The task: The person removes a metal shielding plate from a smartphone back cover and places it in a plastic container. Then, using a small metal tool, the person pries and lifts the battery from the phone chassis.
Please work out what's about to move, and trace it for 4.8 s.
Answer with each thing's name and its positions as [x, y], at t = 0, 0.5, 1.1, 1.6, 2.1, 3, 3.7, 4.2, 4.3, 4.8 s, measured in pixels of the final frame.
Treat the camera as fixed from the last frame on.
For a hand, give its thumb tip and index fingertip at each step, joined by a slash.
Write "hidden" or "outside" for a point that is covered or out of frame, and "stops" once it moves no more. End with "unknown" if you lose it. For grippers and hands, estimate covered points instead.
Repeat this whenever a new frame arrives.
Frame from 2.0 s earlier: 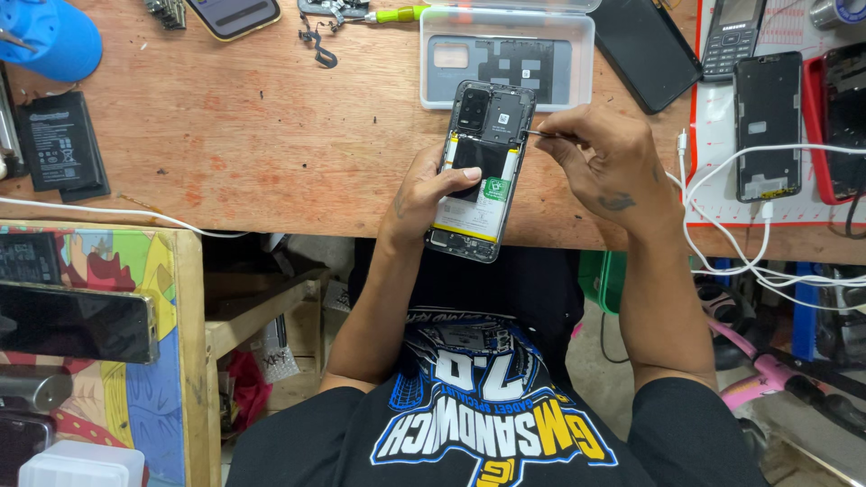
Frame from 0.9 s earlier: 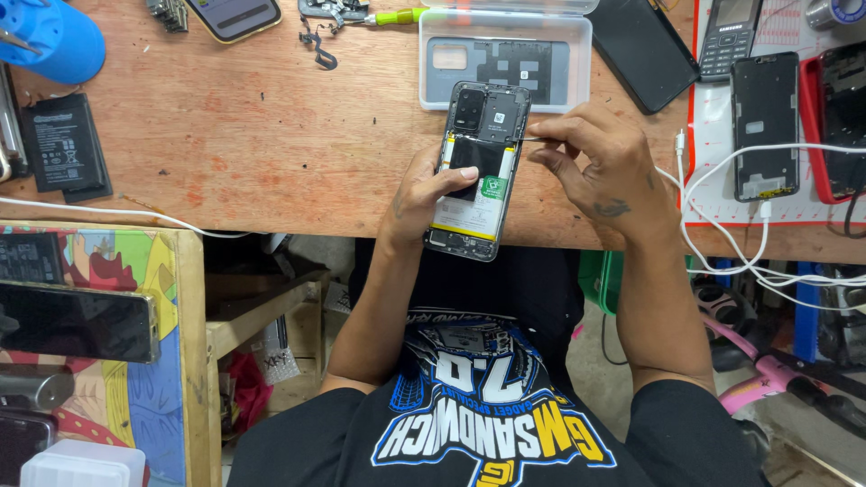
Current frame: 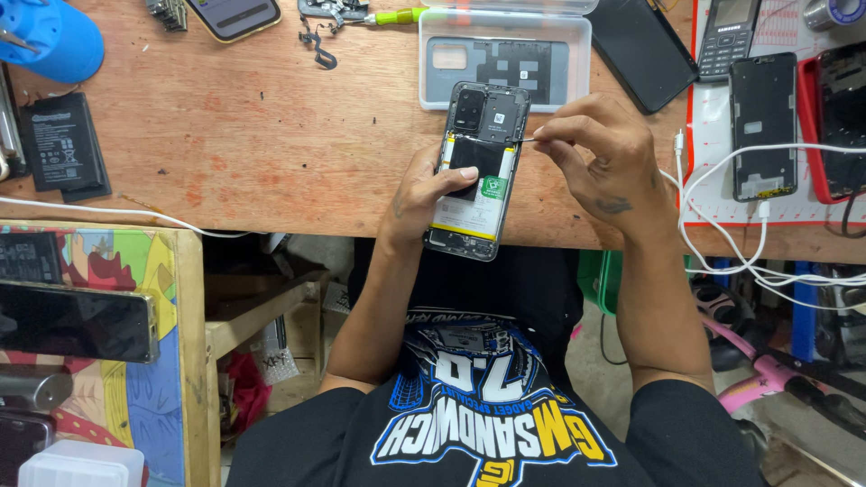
small metal pry tool: [537, 139] [546, 138] [545, 132] [533, 146] [531, 142] [531, 152] [554, 149] [543, 157] [551, 174] [573, 185]
left hand: [469, 169]/[484, 155] [469, 168]/[485, 159] [466, 167]/[482, 157] [467, 166]/[479, 158] [474, 167]/[485, 157] [475, 169]/[487, 157] [469, 168]/[481, 156] [467, 167]/[480, 151] [471, 169]/[483, 151] [435, 148]/[488, 134]
right hand: [537, 143]/[541, 132] [531, 150]/[541, 126] [543, 134]/[553, 125] [541, 150]/[536, 139] [537, 149]/[542, 140] [531, 162]/[530, 142] [554, 146]/[554, 145] [546, 164]/[539, 154] [560, 170]/[546, 168] [555, 125]/[546, 121]

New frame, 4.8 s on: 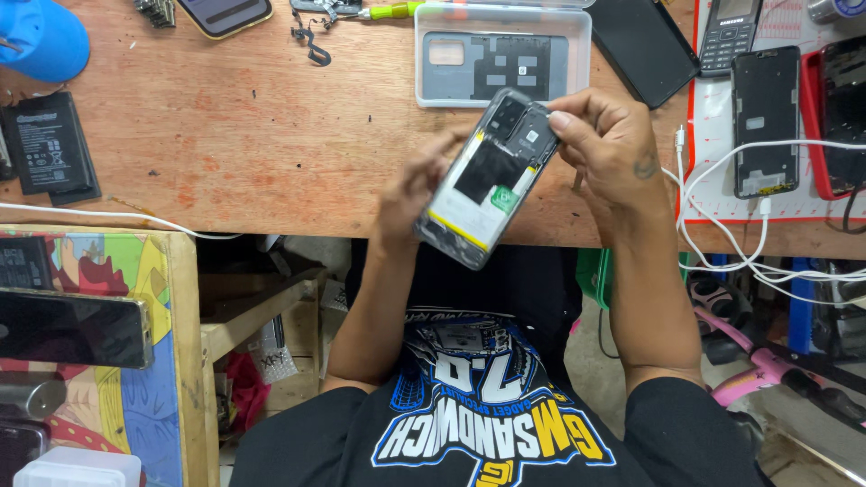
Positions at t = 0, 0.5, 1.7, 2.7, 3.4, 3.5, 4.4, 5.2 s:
opened smartphone with exposed battery: [489, 179] [431, 106] [417, 122] stops
small metal pry tool: [576, 180] [557, 159] [506, 171] [496, 176] [502, 171] [501, 171] [499, 173] [519, 177]
left hand: [436, 143]/[489, 128] [454, 105]/[434, 38] [440, 123]/[440, 80] [439, 126]/[439, 81] [438, 125]/[444, 83] [437, 125]/[445, 83] [439, 124]/[447, 84] [437, 123]/[435, 77]
right hand: [558, 118]/[548, 114] [522, 148]/[533, 132] [505, 180]/[498, 165] [509, 182]/[503, 167] [513, 179]/[506, 168] [512, 182]/[506, 169] [516, 183]/[505, 170] [508, 190]/[508, 156]

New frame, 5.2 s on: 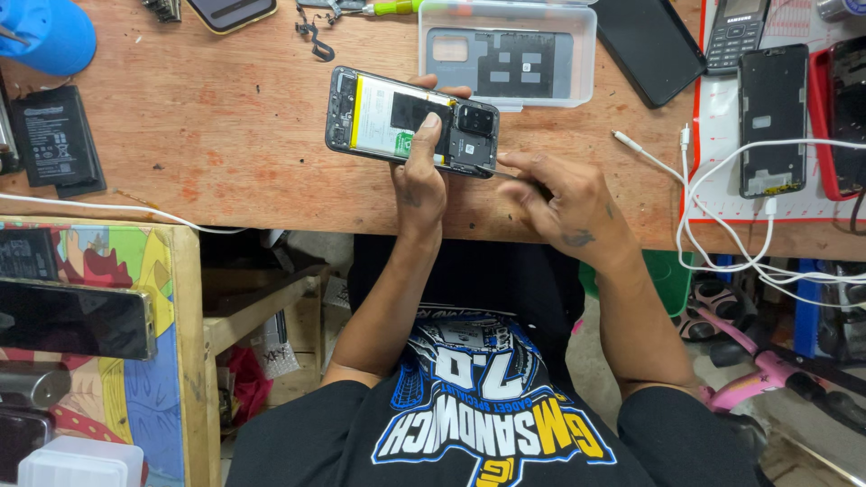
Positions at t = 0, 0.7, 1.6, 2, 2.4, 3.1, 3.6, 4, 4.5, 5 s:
small metal pry tool: [518, 179] [514, 173] [516, 158] [511, 163] [516, 165] [514, 168] [515, 168] [509, 170] stops
right hand: [507, 191]/[507, 158] [503, 186]/[511, 165] [520, 170]/[526, 154] [531, 170]/[519, 155] [527, 174]/[523, 157] [520, 175]/[515, 159] [518, 175]/[519, 163] [511, 177]/[513, 165] stops

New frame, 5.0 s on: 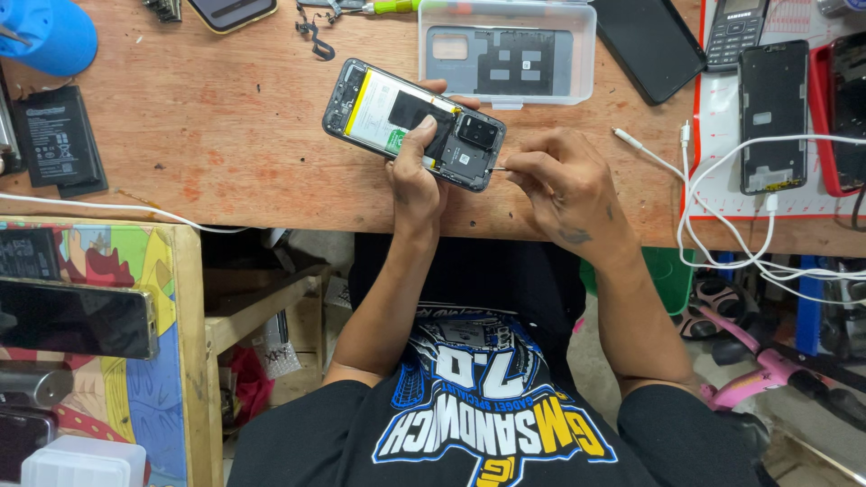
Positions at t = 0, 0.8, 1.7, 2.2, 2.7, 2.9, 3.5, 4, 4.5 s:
small metal pry tool: [507, 169] [514, 176] [514, 177] [516, 181] [515, 179] [503, 178] [502, 179] [502, 178] [527, 195]
right hand: [511, 178]/[511, 163] [501, 186]/[509, 166] [499, 184]/[509, 163] [498, 190]/[505, 163] [498, 190]/[508, 162] [503, 187]/[506, 173] [504, 184]/[506, 173] [502, 185]/[504, 173] [510, 187]/[502, 171]

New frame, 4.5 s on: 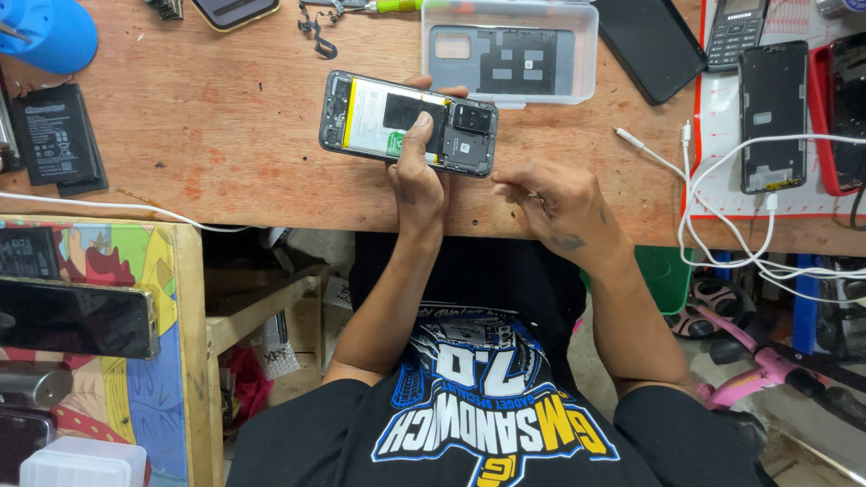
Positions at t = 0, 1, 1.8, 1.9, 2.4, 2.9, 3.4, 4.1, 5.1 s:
small metal pry tool: [528, 193] [512, 156] [509, 156] [515, 157] [517, 149] [511, 152] stops
left hand: [425, 120]/[429, 78] [436, 128]/[410, 80] stops
right hand: [512, 186]/[504, 170] [502, 163]/[510, 147] [512, 162]/[507, 147] [506, 169]/[509, 144] [513, 151]/[519, 142] [512, 158]/[517, 146] [515, 161]/[510, 142] [510, 164]/[512, 147] [500, 164]/[509, 145]

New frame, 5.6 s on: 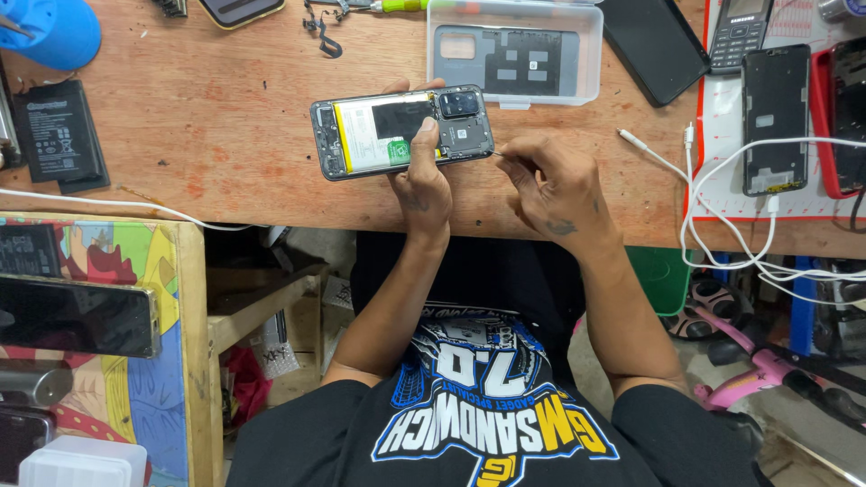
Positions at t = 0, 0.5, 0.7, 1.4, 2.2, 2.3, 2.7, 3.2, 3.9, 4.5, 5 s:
small metal pry tool: [507, 156] [505, 157] [503, 154] [504, 148] [502, 149] [497, 148] stops
left hand: [428, 128]/[405, 82] [425, 128]/[402, 82] [425, 128]/[402, 83] [423, 130]/[393, 88] stops

